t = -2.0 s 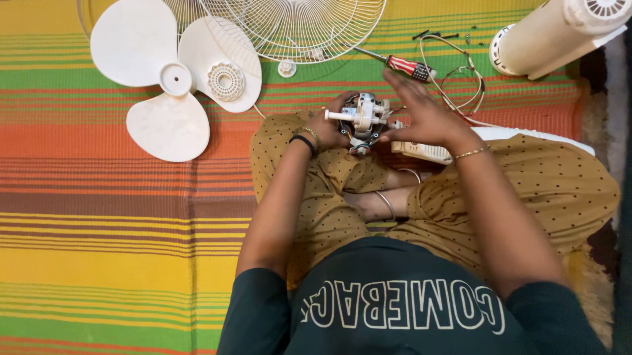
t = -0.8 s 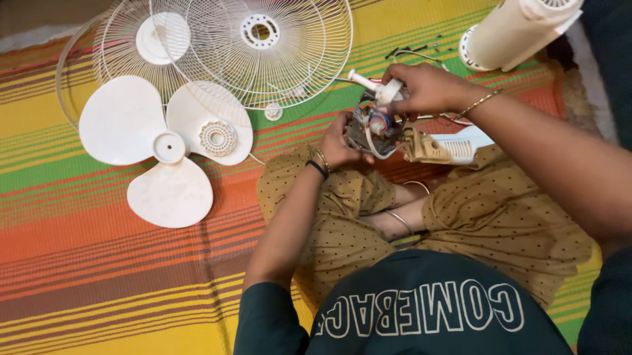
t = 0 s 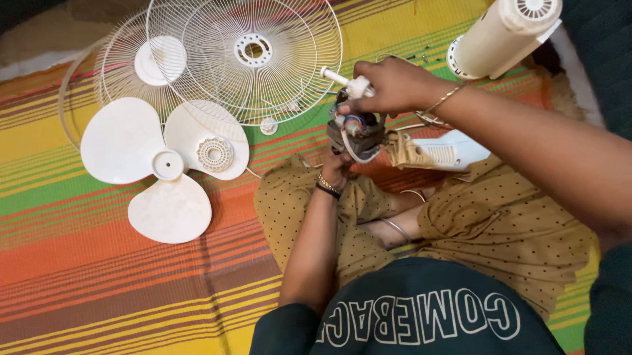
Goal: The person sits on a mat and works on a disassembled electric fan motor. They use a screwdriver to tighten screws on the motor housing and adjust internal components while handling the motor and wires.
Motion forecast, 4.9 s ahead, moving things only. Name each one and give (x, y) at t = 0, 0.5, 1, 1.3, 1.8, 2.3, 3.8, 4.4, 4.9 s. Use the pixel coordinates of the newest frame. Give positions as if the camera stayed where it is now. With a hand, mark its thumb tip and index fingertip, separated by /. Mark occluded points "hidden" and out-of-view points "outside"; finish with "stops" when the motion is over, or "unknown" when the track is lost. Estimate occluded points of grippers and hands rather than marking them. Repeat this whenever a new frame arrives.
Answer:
fan motor assembly with white gearbox and neck: (357, 123) (364, 135) (368, 136) (376, 141) (383, 140) (380, 144) (380, 176) (383, 170) (373, 143)
left hand: (351, 157)/(348, 126) (359, 170)/(356, 139) (368, 171)/(357, 137) (371, 176)/(358, 132) (370, 174)/(363, 134) (373, 184)/(364, 140) (354, 133)/(371, 137) (370, 139)/(380, 145) (347, 133)/(363, 132)
right hand: (350, 112)/(367, 92) (382, 140)/(367, 92) (361, 132)/(387, 95) (392, 143)/(385, 86) (417, 148)/(384, 98) (398, 158)/(392, 121) (387, 189)/(387, 144) (393, 183)/(375, 140) (390, 154)/(383, 117)

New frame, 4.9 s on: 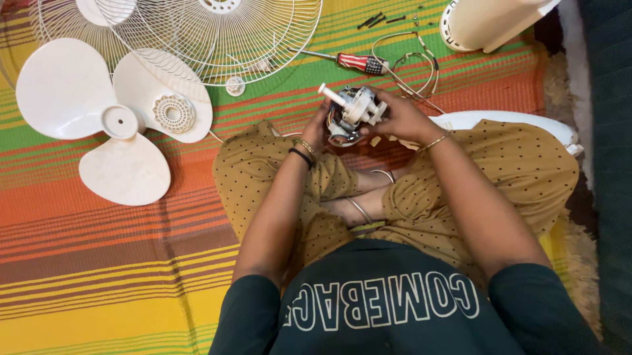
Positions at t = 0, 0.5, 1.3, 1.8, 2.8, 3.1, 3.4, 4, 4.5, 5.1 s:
fan motor assembly with white gearbox and neck: (352, 115) (356, 112) (411, 100) (419, 100) (438, 108) (459, 161) (485, 171) (469, 163) (467, 171) (420, 159)
left hand: (324, 100)/(344, 100) (325, 110)/(341, 103) (381, 132)/(353, 82) (410, 135)/(361, 62) (400, 179)/(362, 117) (436, 216)/(429, 142) (454, 231)/(453, 184) (451, 222)/(427, 185) (443, 236)/(475, 187) (416, 217)/(414, 156)
right hand: (365, 133)/(365, 88) (368, 136)/(367, 93) (393, 159)/(406, 108) (385, 157)/(406, 117) (429, 170)/(474, 77) (481, 216)/(490, 98) (522, 237)/(558, 89) (461, 198)/(527, 134) (450, 207)/(526, 157) (399, 195)/(483, 142)

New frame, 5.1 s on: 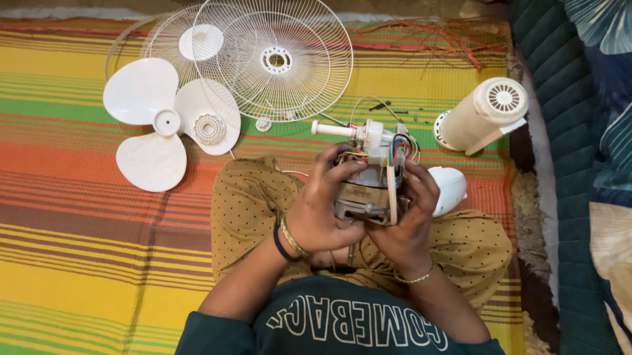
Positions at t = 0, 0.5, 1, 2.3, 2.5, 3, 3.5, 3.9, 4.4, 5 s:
fan motor assembly with white gearbox and neck: (369, 177) (359, 175) (349, 159) (353, 156) (353, 156) (364, 168) (360, 167) (358, 168) (360, 164) (366, 163)
left hand: (362, 223)/(361, 164) (343, 212)/(337, 152) (349, 191)/(326, 132) (349, 195)/(328, 136) (349, 193)/(329, 136) (345, 201)/(340, 138) (347, 196)/(326, 131) (343, 197)/(330, 130) (349, 195)/(331, 131) (352, 192)/(331, 129)
right hand: (355, 210)/(409, 174) (348, 206)/(384, 176) (347, 187)/(368, 162) (364, 186)/(370, 160) (368, 188)/(378, 163) (386, 183)/(389, 131) (378, 182)/(390, 142) (372, 199)/(379, 138) (374, 191)/(380, 144) (371, 198)/(375, 150)

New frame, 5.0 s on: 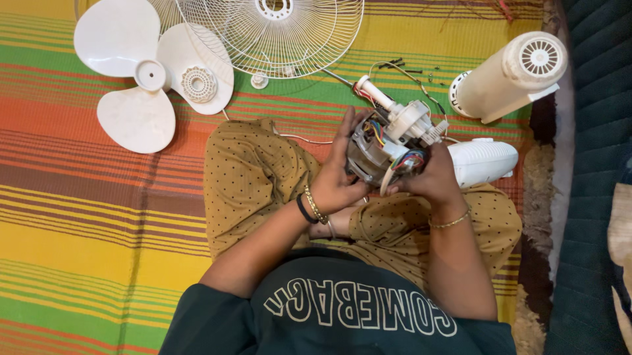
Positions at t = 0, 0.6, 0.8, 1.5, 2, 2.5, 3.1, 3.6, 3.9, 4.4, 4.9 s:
fan motor assembly with white gearbox and neck: (387, 148) (409, 161) (407, 164) (403, 165) (401, 156) (396, 148) (404, 152) (411, 158) (406, 158) (395, 146) (386, 167)
left hand: (367, 180)/(348, 106) (371, 205)/(365, 95) (369, 218)/(392, 121) (352, 195)/(384, 119) (353, 173)/(386, 112) (354, 181)/(374, 104) (381, 202)/(365, 103) (386, 206)/(368, 97) (386, 210)/(368, 103) (380, 195)/(355, 105) (364, 215)/(341, 113)
right hand: (389, 188)/(397, 130) (417, 206)/(454, 136) (455, 148)/(433, 138) (408, 203)/(420, 130) (419, 191)/(415, 115) (389, 175)/(418, 126) (413, 180)/(422, 124) (439, 152)/(439, 98) (431, 148)/(436, 102) (392, 192)/(419, 122) (384, 209)/(431, 136)

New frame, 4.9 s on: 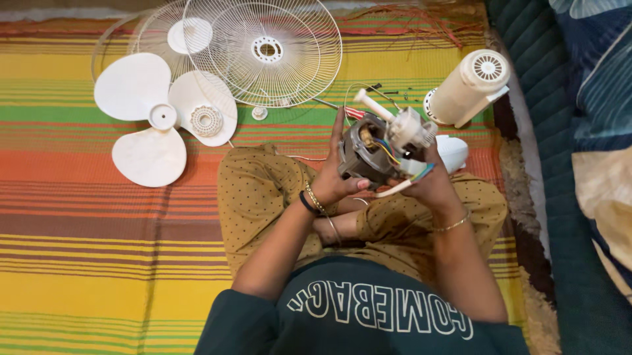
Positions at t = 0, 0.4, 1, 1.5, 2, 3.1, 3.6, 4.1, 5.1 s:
fan motor assembly with white gearbox and neck: (380, 148) (396, 171) (397, 73) (324, 78) (259, 67) (250, 75) (249, 72) (256, 65) (290, 64)
left hand: (369, 184)/(338, 110) (373, 221)/(350, 107) (371, 94)/(377, 15) (285, 74)/(303, 26) (187, 71)/(225, 47) (190, 77)/(215, 34) (188, 72)/(213, 34) (204, 58)/(217, 27) (250, 68)/(271, 54)
right hand: (384, 186)/(412, 121) (391, 186)/(414, 134) (382, 115)/(394, 108) (373, 79)/(366, 61) (270, 112)/(275, 63) (269, 107)/(261, 41) (255, 92)/(253, 27) (278, 93)/(255, 22) (280, 94)/(312, 51)

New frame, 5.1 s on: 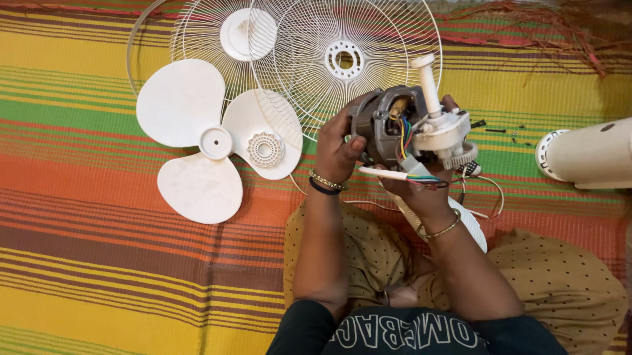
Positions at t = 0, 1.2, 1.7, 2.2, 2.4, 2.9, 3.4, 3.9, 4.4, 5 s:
fan motor assembly with white gearbox and neck: (400, 128) (389, 132) (395, 139) (396, 140) (396, 144) (393, 145) (369, 125) (360, 119) stops
left hand: (355, 141)/(369, 98) (335, 135)/(361, 99) (352, 152)/(363, 107) (352, 154)/(362, 108) (346, 157)/(363, 110) (353, 163)/(362, 110) (341, 122)/(344, 98) (331, 112)/(339, 102) stops
right hand: (383, 168)/(429, 110) (379, 181)/(429, 105) (388, 160)/(437, 105) (385, 175)/(455, 106) (390, 189)/(447, 99) (381, 177)/(426, 109) (365, 165)/(398, 87) (363, 165)/(385, 116) (362, 148)/(384, 103) (374, 144)/(377, 118)

